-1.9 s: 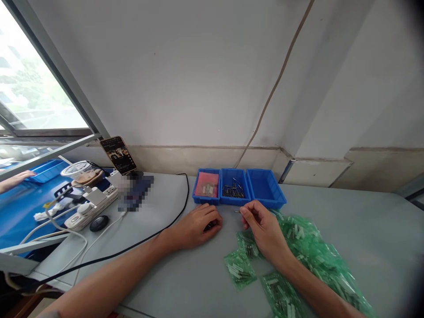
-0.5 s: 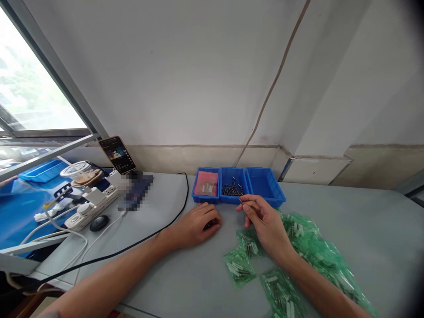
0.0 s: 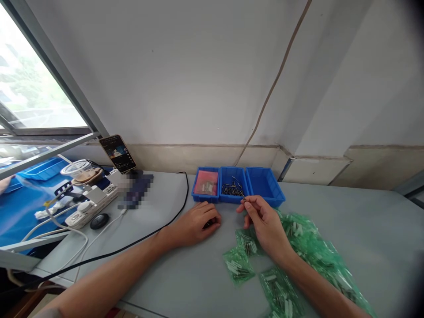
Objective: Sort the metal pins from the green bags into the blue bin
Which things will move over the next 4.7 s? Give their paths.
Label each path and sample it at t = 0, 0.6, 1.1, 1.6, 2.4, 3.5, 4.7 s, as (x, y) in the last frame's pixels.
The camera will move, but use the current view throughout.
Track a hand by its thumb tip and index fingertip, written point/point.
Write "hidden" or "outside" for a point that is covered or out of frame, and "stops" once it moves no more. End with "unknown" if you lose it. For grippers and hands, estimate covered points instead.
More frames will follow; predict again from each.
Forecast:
metal pin: (242, 198) (240, 205) (242, 198) (237, 203) (239, 203) (243, 198) (236, 210)
right hand: (246, 201)/(244, 204) (239, 205)/(242, 208) (245, 201)/(241, 206) (238, 206)/(242, 210) (238, 206)/(242, 211) (244, 199)/(243, 207) (236, 209)/(234, 213)

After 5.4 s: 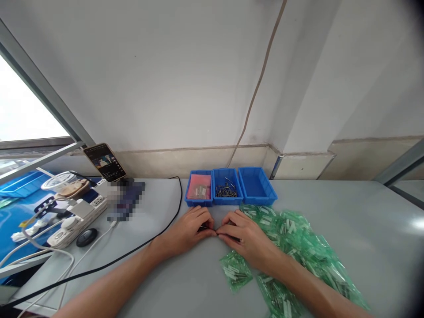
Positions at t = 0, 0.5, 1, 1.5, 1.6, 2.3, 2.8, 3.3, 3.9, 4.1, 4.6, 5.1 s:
metal pin: (216, 232) (216, 232) (215, 230) (218, 226) (220, 226) (222, 219) (225, 214) (227, 210) (229, 205) (230, 205) (230, 205) (229, 209)
right hand: (221, 234)/(217, 238) (220, 234)/(217, 238) (222, 234)/(218, 237) (224, 228)/(228, 233) (226, 226)/(230, 232) (228, 220)/(228, 225) (233, 214)/(226, 216) (236, 211)/(231, 214) (236, 208)/(229, 211) (237, 207)/(230, 209) (238, 206)/(231, 209) (236, 210)/(231, 212)

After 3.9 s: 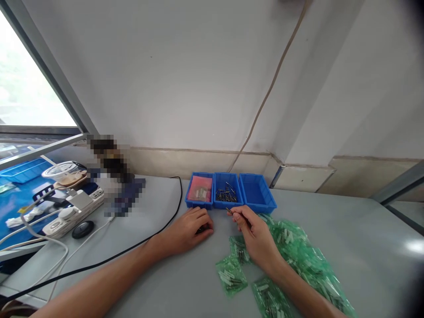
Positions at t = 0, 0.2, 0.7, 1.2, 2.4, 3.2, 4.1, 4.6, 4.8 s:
right hand: (236, 214)/(229, 216) (237, 213)/(230, 214) (239, 211)/(231, 214) (236, 216)/(231, 217) (236, 211)/(236, 216) (237, 206)/(237, 216) (239, 204)/(237, 210) (220, 232)/(215, 232) (221, 228)/(217, 234)

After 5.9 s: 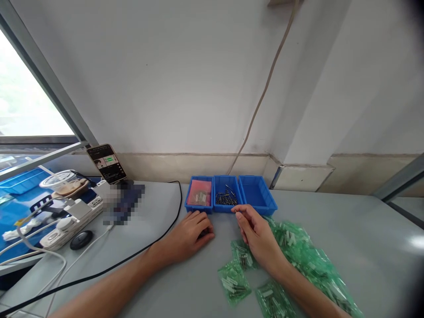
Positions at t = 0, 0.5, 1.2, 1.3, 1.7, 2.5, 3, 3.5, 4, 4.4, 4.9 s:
left hand: (212, 234)/(209, 234) (212, 234)/(209, 233) (212, 233)/(209, 234) (212, 233)/(209, 234) (214, 233)/(208, 231) (213, 233)/(209, 231) (215, 237)/(210, 235) (215, 242)/(210, 238) (203, 241)/(208, 239) (211, 236)/(210, 235) (209, 235)/(209, 235)
right hand: (237, 211)/(232, 212) (237, 212)/(229, 209) (233, 217)/(233, 218) (233, 216)/(234, 219) (238, 209)/(240, 226) (235, 210)/(237, 223) (235, 209)/(231, 212) (222, 234)/(217, 242) (224, 232)/(221, 241) (223, 237)/(219, 240) (221, 239)/(217, 243)

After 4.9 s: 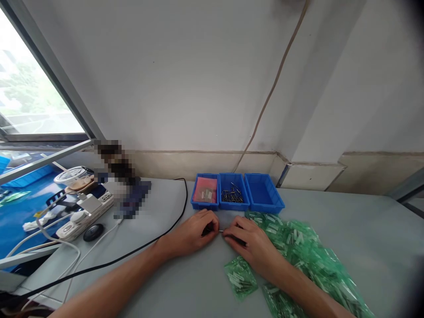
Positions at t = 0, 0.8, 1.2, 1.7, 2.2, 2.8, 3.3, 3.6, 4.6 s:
metal pin: (221, 231) (222, 230) (222, 231) (223, 230) (226, 225) (241, 214) (238, 216) (235, 221) (239, 226)
right hand: (228, 236)/(224, 240) (230, 233)/(226, 236) (229, 230)/(227, 235) (230, 230)/(229, 235) (235, 221)/(234, 229) (246, 213)/(238, 215) (243, 213)/(236, 217) (241, 213)/(240, 222) (239, 212)/(245, 222)

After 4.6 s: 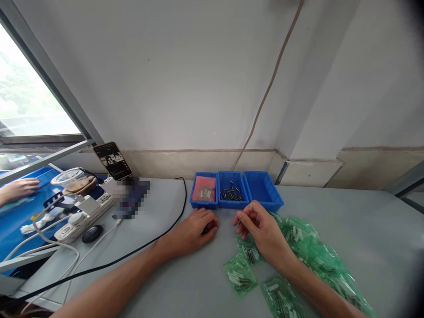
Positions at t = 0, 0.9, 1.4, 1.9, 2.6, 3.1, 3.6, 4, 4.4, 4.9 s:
metal pin: (238, 224) (238, 206) (241, 202) (241, 200) (240, 202) (237, 205) (238, 201) (235, 206) (238, 203) (241, 200)
right hand: (238, 210)/(243, 220) (243, 206)/(240, 206) (247, 202)/(243, 212) (245, 203)/(242, 205) (244, 206)/(241, 207) (239, 210)/(240, 211) (241, 208)/(238, 209) (239, 211)/(241, 211) (241, 208)/(239, 209) (244, 208)/(239, 208)

